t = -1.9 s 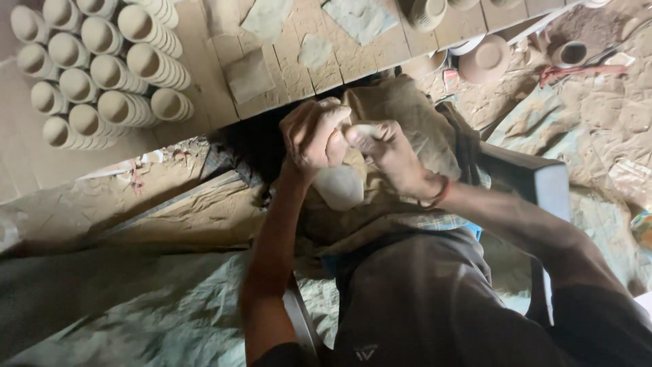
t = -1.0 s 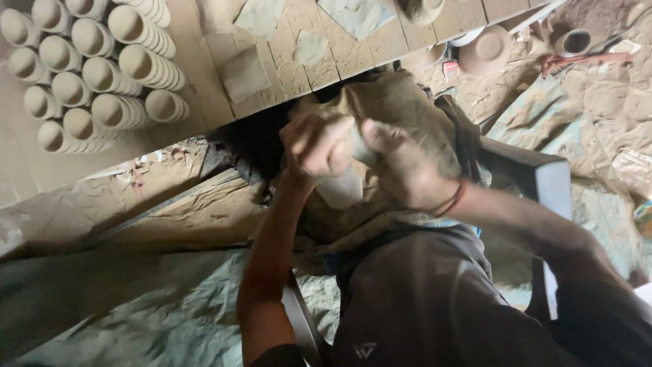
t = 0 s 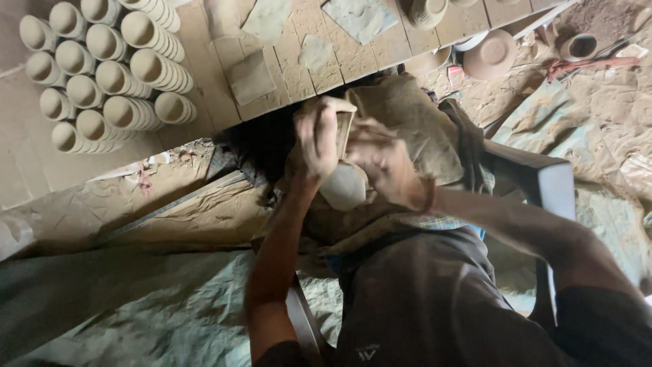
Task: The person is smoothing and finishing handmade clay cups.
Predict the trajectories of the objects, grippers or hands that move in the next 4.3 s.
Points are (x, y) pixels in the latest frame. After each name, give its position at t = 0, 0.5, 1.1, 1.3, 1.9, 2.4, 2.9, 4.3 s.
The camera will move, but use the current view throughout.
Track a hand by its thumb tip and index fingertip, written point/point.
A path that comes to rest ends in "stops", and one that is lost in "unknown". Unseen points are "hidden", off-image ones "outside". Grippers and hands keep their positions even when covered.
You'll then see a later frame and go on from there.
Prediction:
small clay cup: (338, 133) (342, 129) (333, 131) (324, 129) (335, 137) (329, 130) (316, 126) (325, 118)
small grey sandpaper piece: hidden hidden (337, 147) (368, 116) hidden hidden (338, 140) hidden
left hand: (330, 108)/(348, 110) (323, 105)/(343, 105) (322, 103)/(341, 111) (301, 103)/(321, 101) (325, 108)/(343, 113) (310, 106)/(334, 110) (302, 102)/(324, 106) (314, 92)/(334, 101)
right hand: (351, 164)/(346, 166) (368, 154)/(345, 144) (344, 162)/(331, 152) (375, 124)/(360, 119) (355, 152)/(338, 145) (333, 167)/(323, 146) (348, 160)/(331, 152) (374, 101)/(345, 106)

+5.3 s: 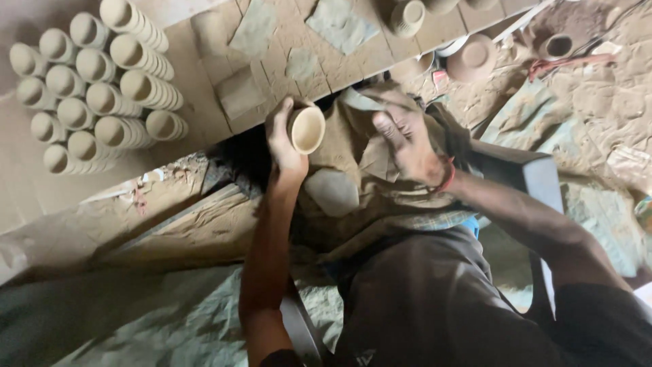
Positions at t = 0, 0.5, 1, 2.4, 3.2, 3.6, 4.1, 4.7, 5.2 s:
small clay cup: (307, 129) (321, 129) (321, 135) (325, 134) (310, 136) (301, 129) (280, 128) (294, 136) (303, 142)
small grey sandpaper piece: (361, 100) (344, 98) hidden hidden hidden (325, 140) (359, 116) (313, 136) (317, 157)
left hand: (282, 103)/(303, 107) (297, 111)/(321, 104) (310, 109)/(328, 115) (308, 109)/(327, 114) (291, 110)/(317, 113) (285, 108)/(306, 110) (263, 102)/(281, 102) (275, 111)/(303, 111) (289, 119)/(314, 118)
right hand: (372, 120)/(354, 103) (369, 121)/(345, 105) (366, 112)/(338, 123) (340, 167)/(323, 153) (323, 167)/(308, 151) (335, 149)/(328, 162) (364, 132)/(349, 112) (335, 146)/(312, 145) (330, 152)/(308, 142)

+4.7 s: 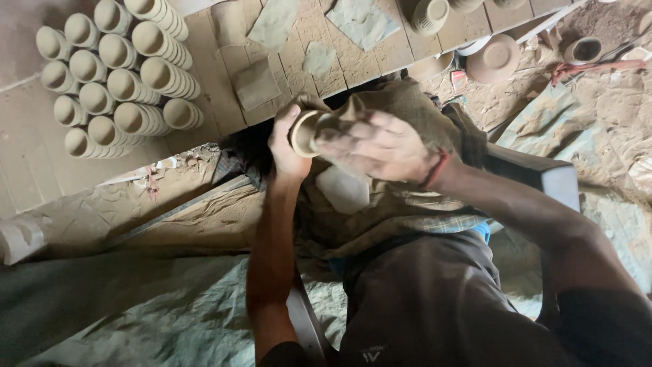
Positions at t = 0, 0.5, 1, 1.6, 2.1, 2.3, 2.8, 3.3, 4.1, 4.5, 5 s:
small clay cup: (307, 134) (316, 140) (310, 137) (305, 133) (293, 128) (297, 130) (306, 125) (305, 121) (305, 124) (304, 131) (300, 127)
small grey sandpaper piece: (326, 135) (329, 156) (325, 150) (319, 149) (345, 115) (342, 113) (322, 146) (330, 137) (346, 120) (321, 152) (327, 130)
left hand: (290, 108)/(317, 109) (303, 117)/(328, 116) (297, 112)/(320, 113) (282, 106)/(306, 107) (267, 101)/(287, 96) (270, 102)/(292, 98) (291, 105)/(308, 104) (293, 97)/(310, 102) (284, 100)/(300, 97) (287, 101)/(309, 103) (297, 104)/(305, 106)
right hand: (347, 145)/(325, 143) (342, 151)/(320, 140) (335, 143)/(315, 131) (316, 153)/(308, 138) (357, 136)/(336, 119) (349, 134)/(332, 114) (329, 161)/(311, 141) (329, 152)/(313, 134) (357, 141)/(337, 123) (342, 142)/(313, 142) (326, 148)/(314, 138)

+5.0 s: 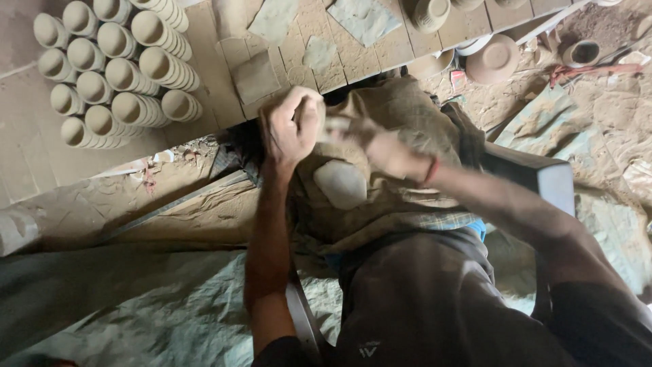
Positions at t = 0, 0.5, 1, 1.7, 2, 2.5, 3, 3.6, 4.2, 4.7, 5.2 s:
small clay cup: (309, 120) (287, 112) (316, 119) (290, 112) (302, 119) (319, 123) (325, 116) (331, 119) (329, 124) (307, 111) (317, 117)
small grey sandpaper piece: (335, 125) (367, 81) (337, 143) (374, 87) (344, 105) hidden hidden hidden hidden (363, 97) (353, 102)
left hand: (307, 97)/(315, 100) (270, 89)/(289, 90) (294, 93)/(318, 94) (259, 90)/(285, 80) (273, 93)/(303, 93) (298, 101)/(324, 100) (305, 90)/(330, 90) (320, 98)/(337, 97) (310, 93)/(332, 98) (283, 89)/(304, 85) (299, 94)/(323, 97)
right hand: (333, 143)/(321, 132) (377, 101)/(371, 90) (347, 128)/(315, 124) (388, 101)/(383, 113) (366, 135)/(344, 115) (330, 149)/(314, 141) (346, 137)/(327, 124) (339, 153)/(327, 145) (347, 148)/(330, 135) (379, 113)/(352, 101) (334, 155)/(319, 152)

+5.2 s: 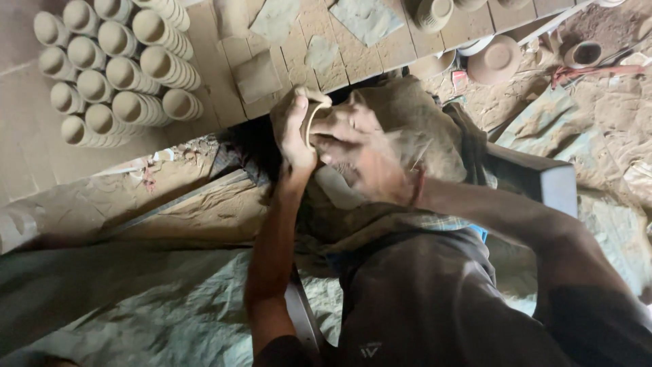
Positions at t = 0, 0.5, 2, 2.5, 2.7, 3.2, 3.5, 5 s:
small clay cup: (313, 121) (317, 120) (288, 107) (283, 115) (292, 113) (216, 114) (155, 111) (182, 106)
small grey sandpaper piece: (349, 106) (342, 110) (344, 122) (384, 94) (386, 93) (461, 96) (455, 96) (419, 142)
left hand: (295, 99)/(319, 101) (307, 90)/(326, 99) (281, 84)/(292, 84) (258, 88)/(282, 89) (260, 88)/(291, 84) (226, 116)/(221, 121) (180, 112)/(174, 114) (385, 64)/(383, 58)
right hand: (331, 159)/(315, 156) (340, 150)/(322, 136) (365, 111)/(344, 115) (404, 94)/(387, 96) (405, 94)/(385, 98) (475, 102)/(453, 96) (470, 100)/(453, 97) (436, 156)/(418, 131)

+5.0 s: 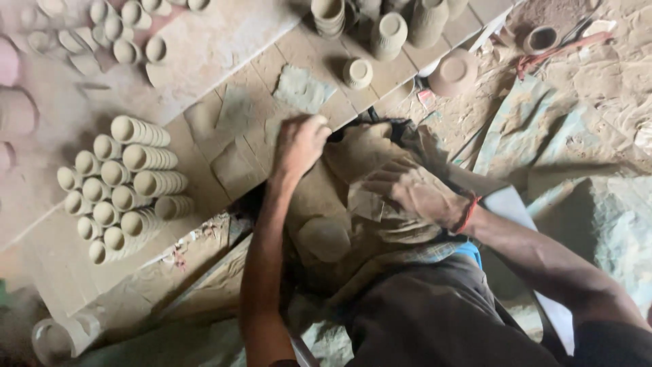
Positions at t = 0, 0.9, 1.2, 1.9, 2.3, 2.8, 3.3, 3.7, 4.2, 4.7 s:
small grey sandpaper piece: (367, 194) (367, 184) (373, 200) (374, 214) (361, 187) (370, 201) (372, 208) (380, 213) (386, 223) (380, 215)
bunch of clay cups: hidden outside (206, 6) outside (256, 42) (254, 100) (258, 107) stops
bunch of clay cups: (156, 53) (156, 53) (156, 53) (156, 53) (156, 53) (156, 53) (164, 72) (178, 76) (182, 56) (185, 77)
left hand: (325, 126)/(321, 121) (204, 6)/outside (209, 1)/outside (260, 7)/outside (252, 50)/(263, 48) (254, 107)/(259, 93) (166, 72)/(153, 74) (177, 74)/(167, 68) (191, 63)/(180, 38) (189, 76)/(180, 61)
right hand: (387, 202)/(362, 184) (389, 245)/(374, 224) (401, 247)/(385, 230) (403, 236)/(387, 219) (390, 219)/(373, 187) (405, 209)/(381, 197) (420, 216)/(387, 199) (413, 231)/(396, 212) (416, 242)/(401, 223) (409, 239)/(392, 221)

